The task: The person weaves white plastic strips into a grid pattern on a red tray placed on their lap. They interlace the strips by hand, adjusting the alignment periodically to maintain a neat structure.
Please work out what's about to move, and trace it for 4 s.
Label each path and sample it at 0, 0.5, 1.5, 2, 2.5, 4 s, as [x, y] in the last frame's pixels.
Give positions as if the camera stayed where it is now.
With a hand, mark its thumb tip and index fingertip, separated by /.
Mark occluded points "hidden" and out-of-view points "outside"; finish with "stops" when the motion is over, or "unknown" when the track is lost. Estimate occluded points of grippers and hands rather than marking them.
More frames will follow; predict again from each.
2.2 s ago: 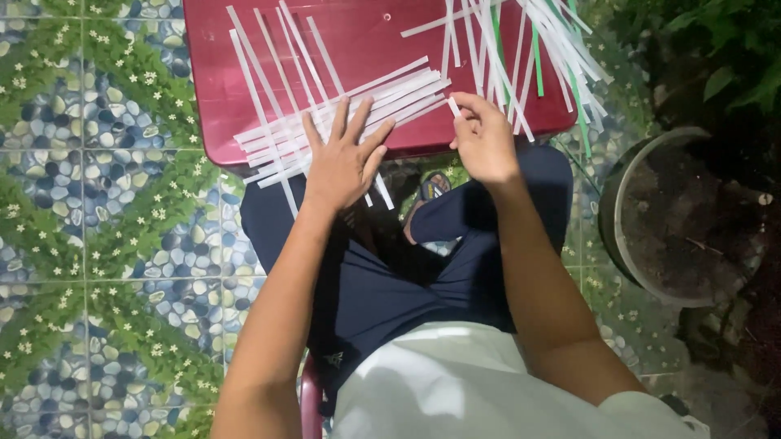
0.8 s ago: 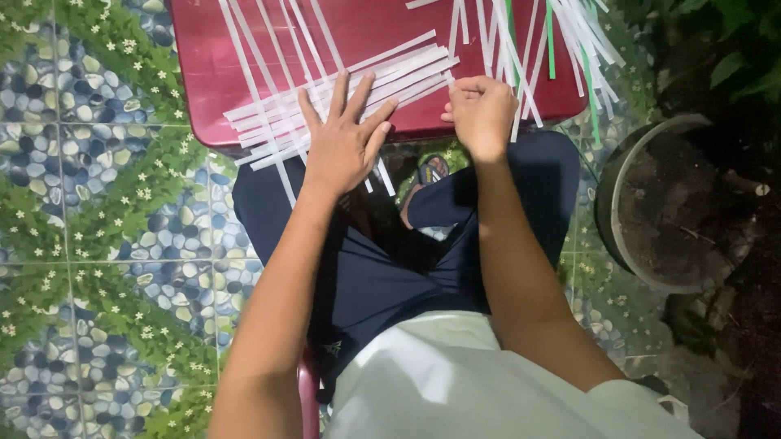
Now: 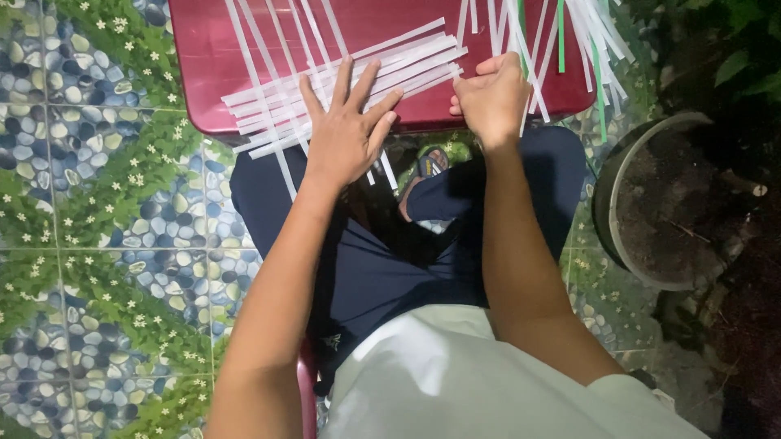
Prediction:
white plastic strip: [456, 76] [456, 73] [445, 76] [457, 74] [459, 75] [426, 83]
right hand: [457, 79]/[478, 72] [461, 81]/[481, 69] [448, 82]/[465, 71] [459, 79]/[471, 71] [460, 86]/[461, 78] [429, 94]/[448, 79]

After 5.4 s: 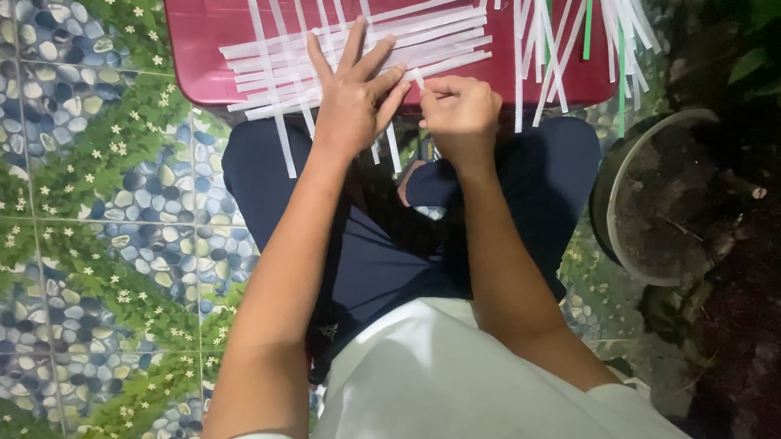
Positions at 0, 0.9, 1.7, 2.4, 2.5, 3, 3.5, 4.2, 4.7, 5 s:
white plastic strip: [419, 79] [419, 79] [417, 75] [408, 77] [411, 72] [444, 128] [444, 131] [443, 126] [441, 122] [441, 128]
white plastic strip: [427, 57] [427, 57] [427, 57] [427, 57] [427, 57] [427, 57] [427, 57] [427, 32] [418, 32] [417, 31]
left hand: [410, 83]/[406, 69] [411, 85]/[394, 64] [413, 85]/[392, 60] [403, 84]/[398, 53] [403, 86]/[406, 52] [402, 76]/[404, 62] [400, 76]/[402, 63] [401, 78]/[403, 61] [400, 77]/[396, 68] [402, 81]/[403, 56]
right hand: [425, 89]/[421, 88] [423, 86]/[419, 80] [420, 80]/[436, 80] [409, 73]/[423, 79] [410, 74]/[421, 73] [471, 35]/[481, 26] [479, 25]/[479, 18] [414, 40]/[415, 28] [398, 49]/[416, 25] [403, 47]/[417, 25]

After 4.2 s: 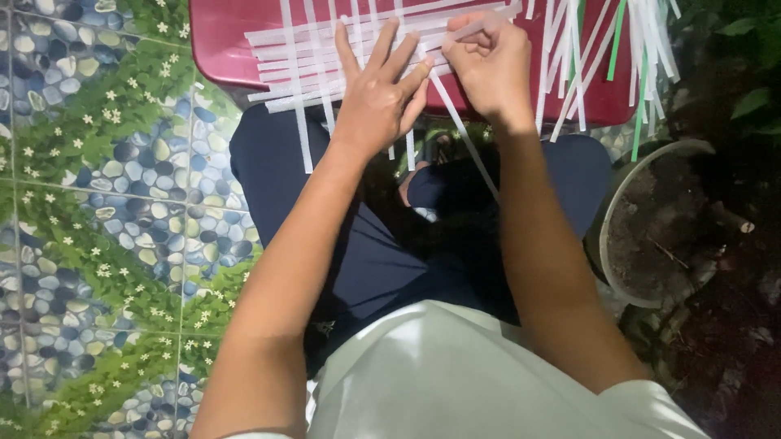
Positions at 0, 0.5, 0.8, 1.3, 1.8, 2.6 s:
white plastic strip: [458, 35] [448, 34] [447, 33] [448, 36] [448, 37] [444, 55]
right hand: [445, 42]/[447, 30] [426, 49]/[448, 27] [432, 47]/[450, 27] [436, 49]/[453, 27] [432, 53]/[462, 35] [464, 159]/[467, 157]

